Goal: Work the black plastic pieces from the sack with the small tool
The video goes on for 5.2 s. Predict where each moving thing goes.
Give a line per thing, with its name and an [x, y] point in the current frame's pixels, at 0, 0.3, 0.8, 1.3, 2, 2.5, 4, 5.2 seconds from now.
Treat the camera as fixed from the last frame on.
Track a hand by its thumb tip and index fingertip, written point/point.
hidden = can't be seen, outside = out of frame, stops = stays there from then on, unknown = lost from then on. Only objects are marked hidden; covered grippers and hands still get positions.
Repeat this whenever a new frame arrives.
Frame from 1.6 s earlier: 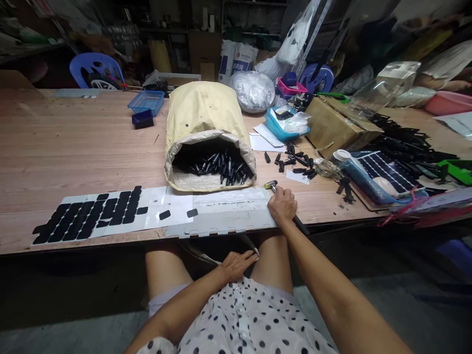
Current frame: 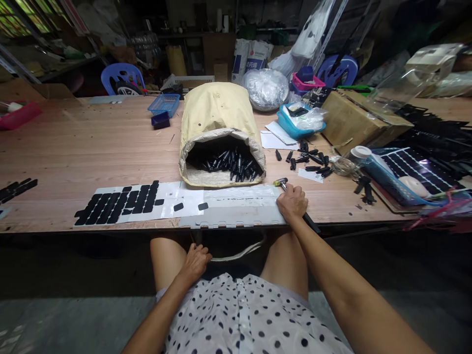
small hammer with yellow-green head: [283, 184] [283, 184] [284, 186] [285, 187] [283, 186] [278, 183] [278, 184] [266, 194]
left hand: [203, 258]/[208, 267] [211, 266]/[218, 259] [218, 236]/[224, 231] [202, 167]/[208, 170] [254, 205]/[253, 202] [247, 204]/[247, 201] [247, 202]/[249, 200] [249, 202]/[251, 201]
right hand: [284, 193]/[284, 187] [283, 193]/[284, 187] [285, 194]/[286, 188] [287, 196]/[287, 192] [285, 195]/[286, 191] [280, 193]/[280, 190] [281, 193]/[281, 190] [269, 208]/[263, 195]

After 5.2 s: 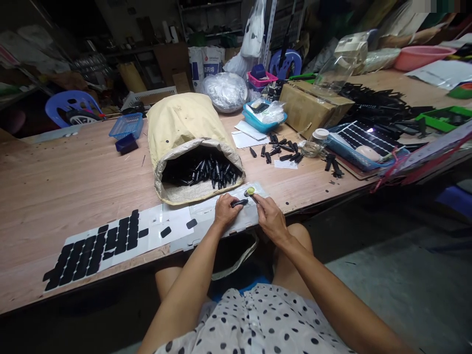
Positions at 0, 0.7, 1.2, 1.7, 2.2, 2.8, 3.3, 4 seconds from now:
small hammer with yellow-green head: [251, 194] [258, 185] [265, 181] [264, 180] [264, 180] [263, 180] [263, 180] [251, 194]
black plastic piece: [240, 203] [241, 203] [240, 204] [232, 253] hidden hidden hidden hidden
left hand: [238, 205]/[240, 203] [239, 206]/[241, 204] [239, 205]/[240, 204] [232, 256]/[233, 254] [234, 238]/[233, 238] [216, 174]/[214, 173] [236, 207]/[238, 204] [239, 205]/[241, 201]
right hand: [258, 206]/[249, 195] [263, 195]/[256, 186] [270, 189]/[267, 182] [269, 188]/[267, 181] [268, 188]/[267, 182] [267, 190]/[266, 182] [267, 189]/[265, 181] [258, 205]/[249, 196]

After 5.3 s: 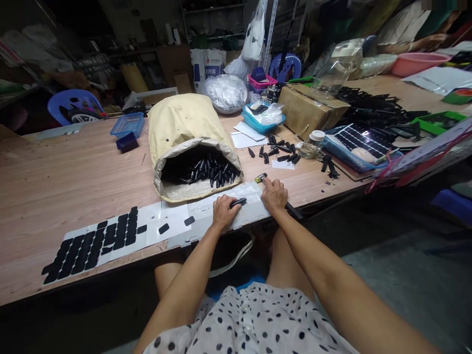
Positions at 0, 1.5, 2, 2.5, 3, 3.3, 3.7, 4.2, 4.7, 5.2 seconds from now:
small hammer with yellow-green head: [263, 179] [263, 180] [264, 180] [263, 180] [262, 179] [260, 183] [248, 196] [252, 187] [262, 181] [262, 182]
black plastic piece: hidden hidden hidden [196, 183] [237, 201] [238, 200] [238, 200] [240, 200] [243, 204] hidden
right hand: [265, 188]/[264, 180] [266, 188]/[265, 181] [266, 189]/[266, 182] [266, 189]/[265, 181] [265, 187]/[264, 181] [266, 193]/[259, 185] [256, 204]/[247, 197] [258, 197]/[250, 189] [266, 189]/[264, 182] [265, 189]/[264, 183]

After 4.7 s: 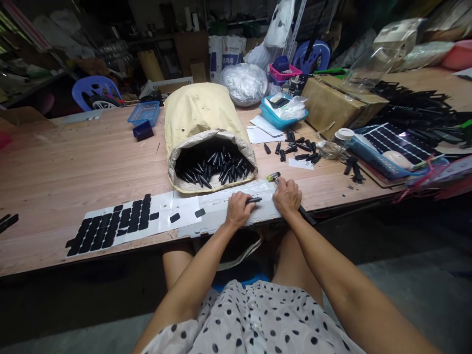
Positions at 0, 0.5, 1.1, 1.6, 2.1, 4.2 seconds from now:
left hand: [253, 205]/[254, 204] [231, 254]/[230, 249] [207, 182]/[204, 184] [238, 195]/[239, 192] [245, 198]/[246, 195] unknown

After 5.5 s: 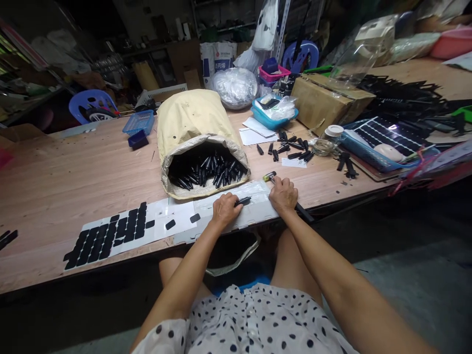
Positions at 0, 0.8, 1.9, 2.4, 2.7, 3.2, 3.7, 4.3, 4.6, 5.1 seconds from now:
small hammer with yellow-green head: [271, 177] [255, 195] [270, 178] [270, 178] [269, 178] [268, 179] [261, 188] [254, 192] [262, 184] [272, 177]
black plastic piece: [243, 201] [244, 199] [258, 246] hidden hidden hidden hidden hidden hidden hidden
black plastic piece: hidden hidden hidden hidden hidden [245, 198] [246, 197] [246, 197] [248, 198] [252, 207]
left hand: [240, 205]/[238, 203] [244, 201]/[244, 198] [254, 245]/[253, 240] [240, 255]/[241, 248] [221, 184]/[219, 185] [240, 200]/[240, 198] [244, 200]/[244, 198] [245, 201]/[246, 197] [245, 201]/[246, 197] [249, 215]/[250, 211]
right hand: [274, 186]/[273, 179] [263, 203]/[254, 194] [274, 187]/[272, 180] [272, 187]/[272, 180] [272, 188]/[271, 181] [272, 187]/[271, 180] [269, 197]/[261, 189] [260, 204]/[251, 195] [268, 194]/[260, 187] [277, 185]/[273, 179]

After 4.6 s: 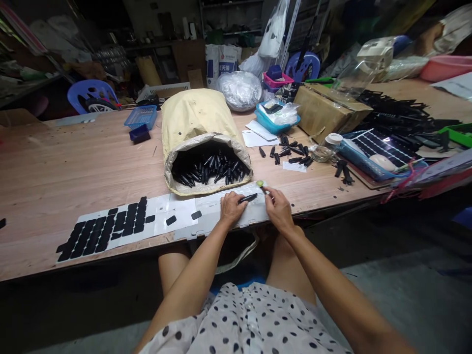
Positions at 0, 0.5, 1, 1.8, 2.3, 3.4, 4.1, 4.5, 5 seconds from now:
small hammer with yellow-green head: [262, 186] [272, 180] [271, 180] [271, 181] [270, 180] [256, 192] [264, 182] stops
black plastic piece: [248, 199] [251, 207] hidden hidden hidden hidden hidden hidden hidden
black plastic piece: hidden hidden hidden hidden [241, 198] [244, 199] [243, 200] [243, 199] [243, 250]
left hand: [244, 202]/[246, 198] [249, 215]/[250, 212] unknown
right hand: [267, 196]/[260, 188] [276, 187]/[272, 182] [275, 187]/[273, 182] [274, 188]/[272, 183] [273, 188]/[272, 182] [262, 202]/[254, 194] [270, 192]/[264, 185] [271, 189]/[268, 184] [270, 189]/[270, 183]

